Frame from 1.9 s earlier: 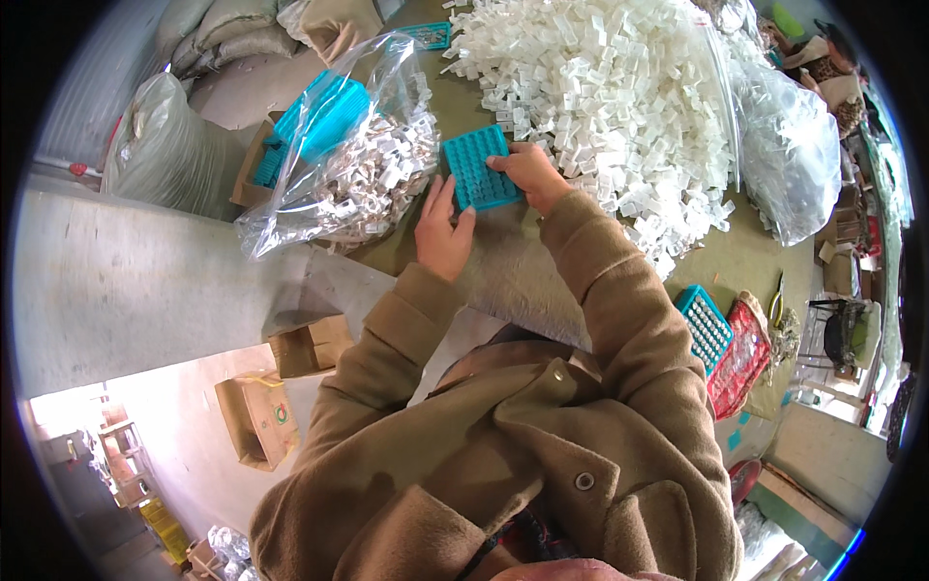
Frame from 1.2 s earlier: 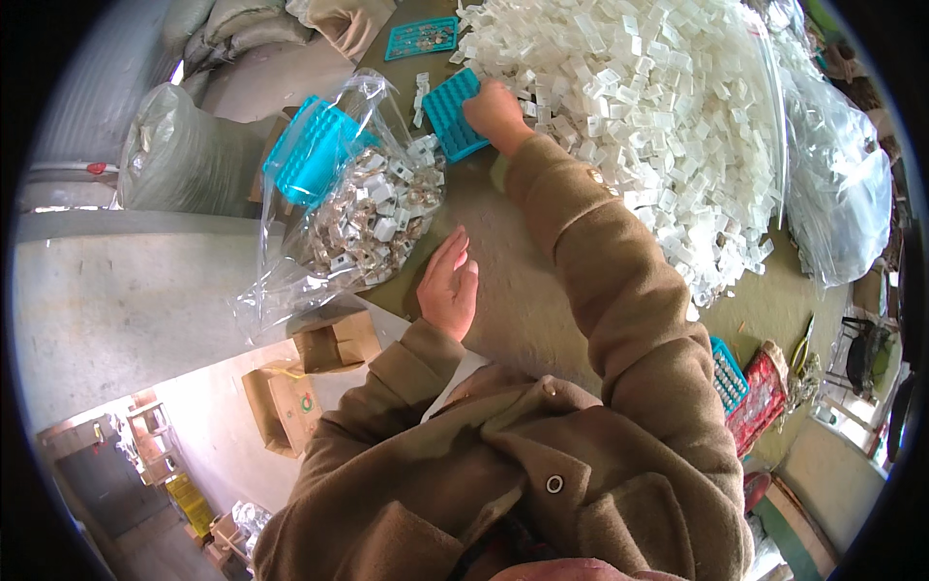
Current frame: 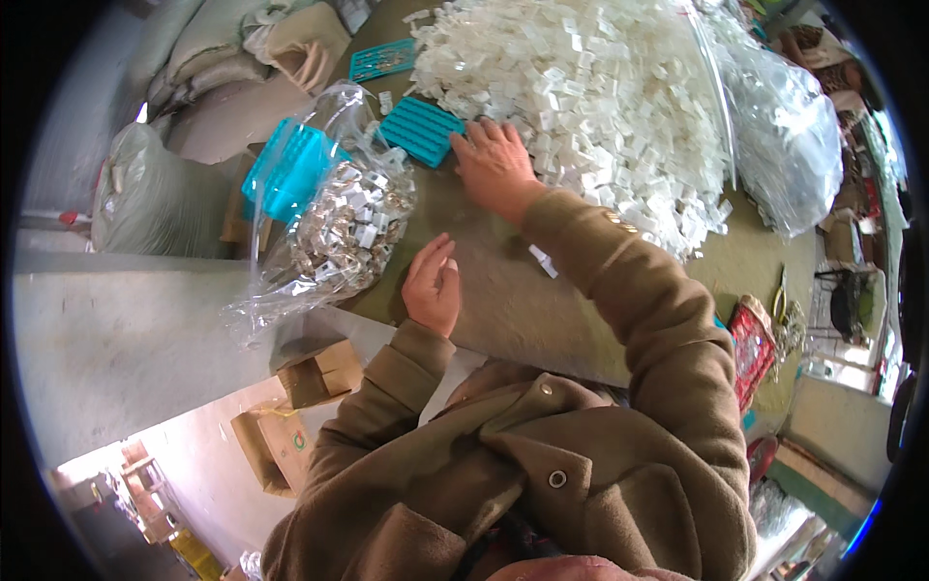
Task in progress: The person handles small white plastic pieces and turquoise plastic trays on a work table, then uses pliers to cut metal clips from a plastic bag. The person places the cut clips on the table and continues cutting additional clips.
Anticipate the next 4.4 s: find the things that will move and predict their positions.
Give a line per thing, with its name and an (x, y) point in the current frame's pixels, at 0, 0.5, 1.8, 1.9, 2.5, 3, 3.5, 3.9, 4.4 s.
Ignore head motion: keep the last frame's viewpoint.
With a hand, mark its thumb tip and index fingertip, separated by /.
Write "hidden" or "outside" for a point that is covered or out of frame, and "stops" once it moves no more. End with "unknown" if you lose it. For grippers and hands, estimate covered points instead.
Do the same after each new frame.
left hand: (449, 264)/(450, 246) (458, 264)/(464, 247) (451, 254)/(457, 233) (449, 252)/(454, 231) (581, 280)/(606, 250) (663, 229)/(664, 214) (662, 195)/(667, 191) (701, 178)/(697, 177) (699, 202)/(694, 196)
right hand: (465, 171)/(459, 140) (590, 204)/(586, 189) (634, 169)/(661, 151) (619, 169)/(641, 149) (652, 342)/(653, 314) (715, 446)/(712, 432) (772, 380)/(767, 369) (785, 300)/(776, 293) (754, 289)/(740, 285)

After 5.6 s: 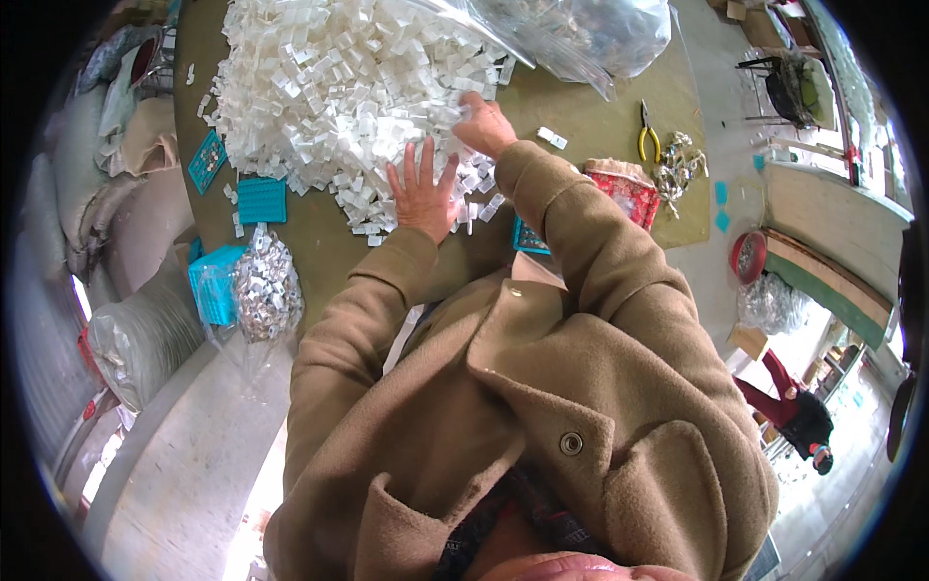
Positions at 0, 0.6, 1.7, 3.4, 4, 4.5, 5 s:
large plastic bag of metal clips: (588, 32) (588, 32) (588, 32) outside outside outside outside
left hand: (458, 202)/(459, 159) (393, 205)/(391, 181) (483, 203)/(485, 177) outside outside outside outside
right hand: (459, 127)/(463, 101) (485, 138)/(480, 122) (530, 169)/(525, 160) (602, 56)/(599, 51) outside outside outside

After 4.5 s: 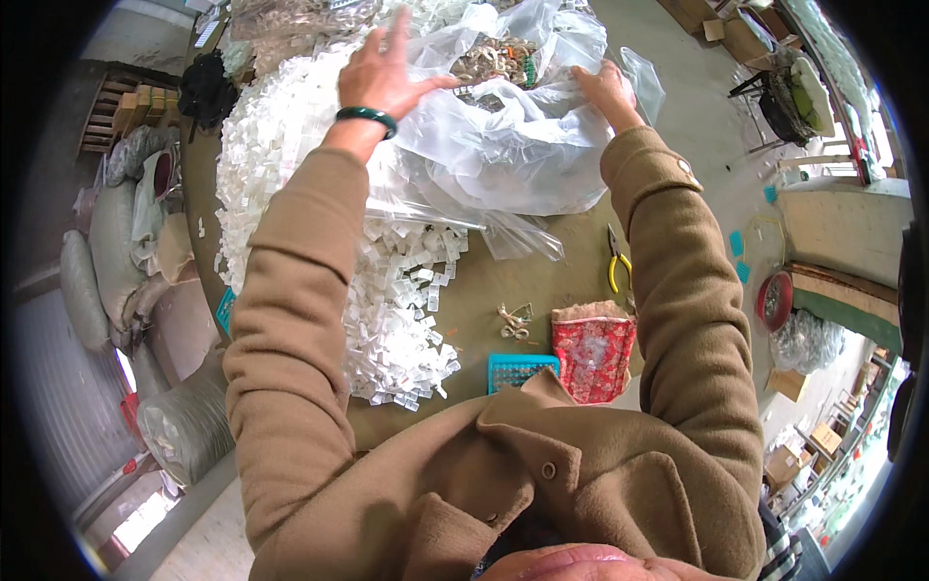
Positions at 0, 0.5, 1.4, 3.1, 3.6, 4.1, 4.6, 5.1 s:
large plastic bag of metal clips: (501, 109) (501, 108) (508, 155) (516, 151) (519, 175) (525, 162) (536, 185) (524, 184)
left hand: (451, 84)/(399, 17) (403, 41)/(399, 50) (339, 129)/(352, 127) (505, 220)/(498, 198) (492, 186)/(497, 168) (528, 128)/(498, 76) (515, 181)/(526, 153) (502, 205)/(501, 171)
right hand: (572, 67)/(601, 61) (597, 68)/(589, 69) (659, 159)/(648, 158) (551, 203)/(547, 205) (575, 264)/(571, 266) (631, 260)/(630, 247) (623, 256)/(624, 251) (630, 265)/(625, 270)

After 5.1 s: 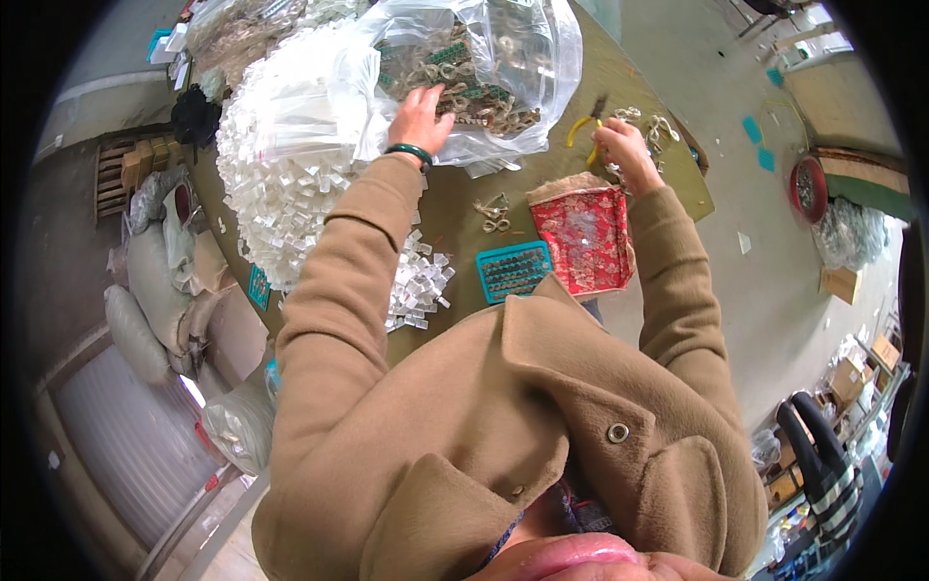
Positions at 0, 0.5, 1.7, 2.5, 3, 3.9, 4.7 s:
yellow-handled pliers: (591, 123) (585, 176) (544, 195) (516, 227) (529, 248) (561, 260) (652, 231)
green strip of metal clips: hidden (454, 62) (390, 140) (444, 235) (473, 250) (515, 252) (488, 232)
green strip of metal clips: hidden hidden (440, 157) (457, 178) (465, 188) stops
left hand: (449, 111)/(439, 84) (457, 61)/(453, 48) (396, 155)/(378, 144) (456, 241)/(445, 212) (483, 256)/(479, 230) (521, 258)/(523, 232) (467, 210)/(476, 203)
right hand: (595, 133)/(595, 141) (589, 188)/(565, 165) (526, 226)/(521, 213) (522, 253)/(510, 228) (545, 274)/(531, 256) (568, 297)/(552, 280) (654, 245)/(648, 210)

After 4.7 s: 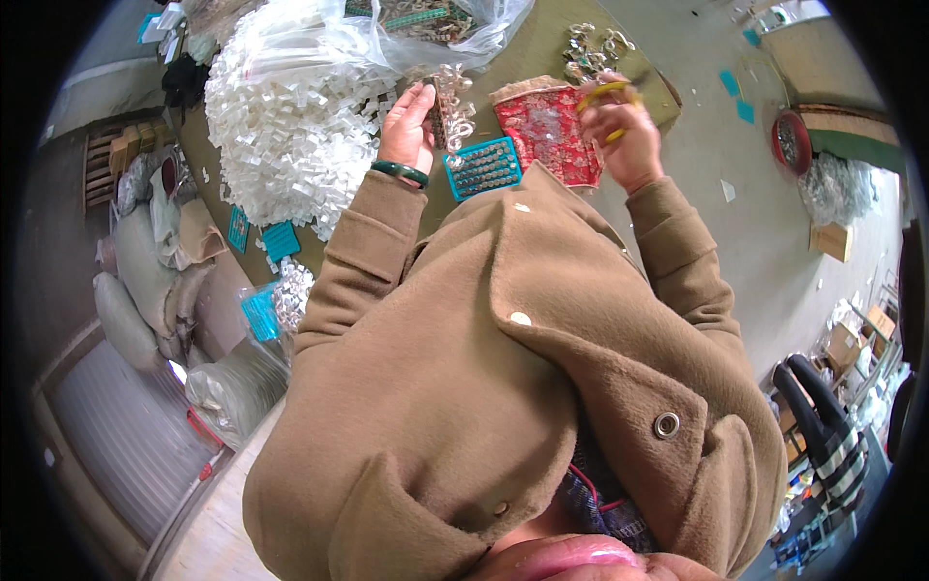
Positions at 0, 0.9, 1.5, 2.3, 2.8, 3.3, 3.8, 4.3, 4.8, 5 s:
yellow-handled pliers: (607, 99) (478, 128) (473, 159) (480, 128) (440, 144) (421, 168) stops
green strip of metal clips: (447, 109) (416, 103) (418, 158) (436, 133) (401, 167) (390, 186) stops
left hand: (427, 88)/(436, 83) (401, 98)/(404, 96) (411, 159)/(402, 141) (437, 127)/(440, 117) (399, 161)/(397, 152) (387, 178)/(384, 167) (388, 182)/(383, 169) (390, 182)/(390, 176) (383, 174)/(380, 172) (384, 171)/(379, 172)
right hand: (610, 106)/(598, 77) (488, 150)/(489, 133) (486, 167)/(484, 164) (493, 137)/(496, 132) (452, 153)/(453, 139) (434, 167)/(439, 162) (431, 168)/(432, 158) (433, 169)/(438, 165) stops

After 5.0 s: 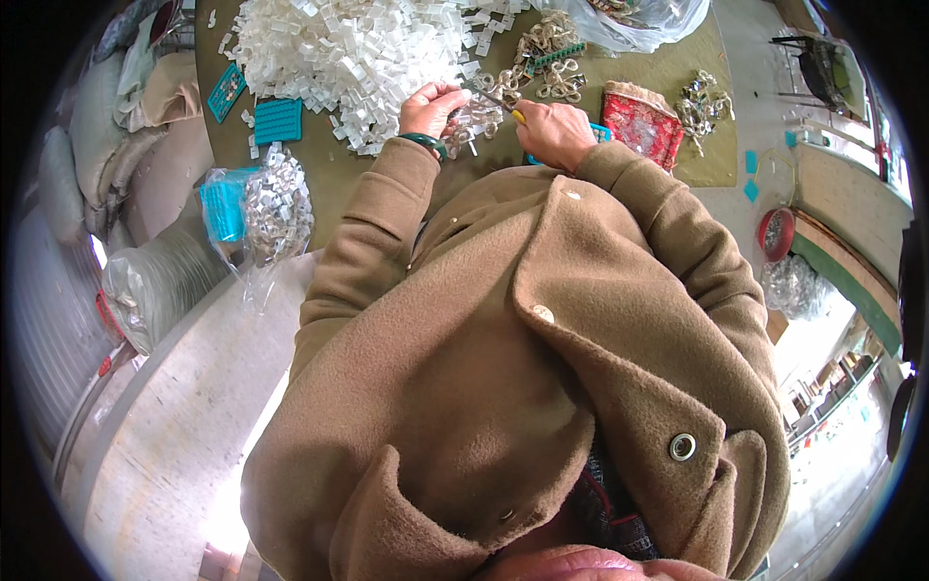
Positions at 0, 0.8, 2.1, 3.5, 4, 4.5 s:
green strip of metal clips: (464, 110) (464, 116) (457, 97) (449, 97) stops
left hand: (467, 93)/(459, 90) (466, 96)/(462, 97) (441, 89)/(446, 81) (455, 97)/(459, 81) stops
right hand: (524, 122)/(522, 119) (536, 126)/(541, 120) (536, 117)/(539, 112) (524, 110)/(528, 98) (526, 117)/(528, 113) (520, 110)/(522, 101)

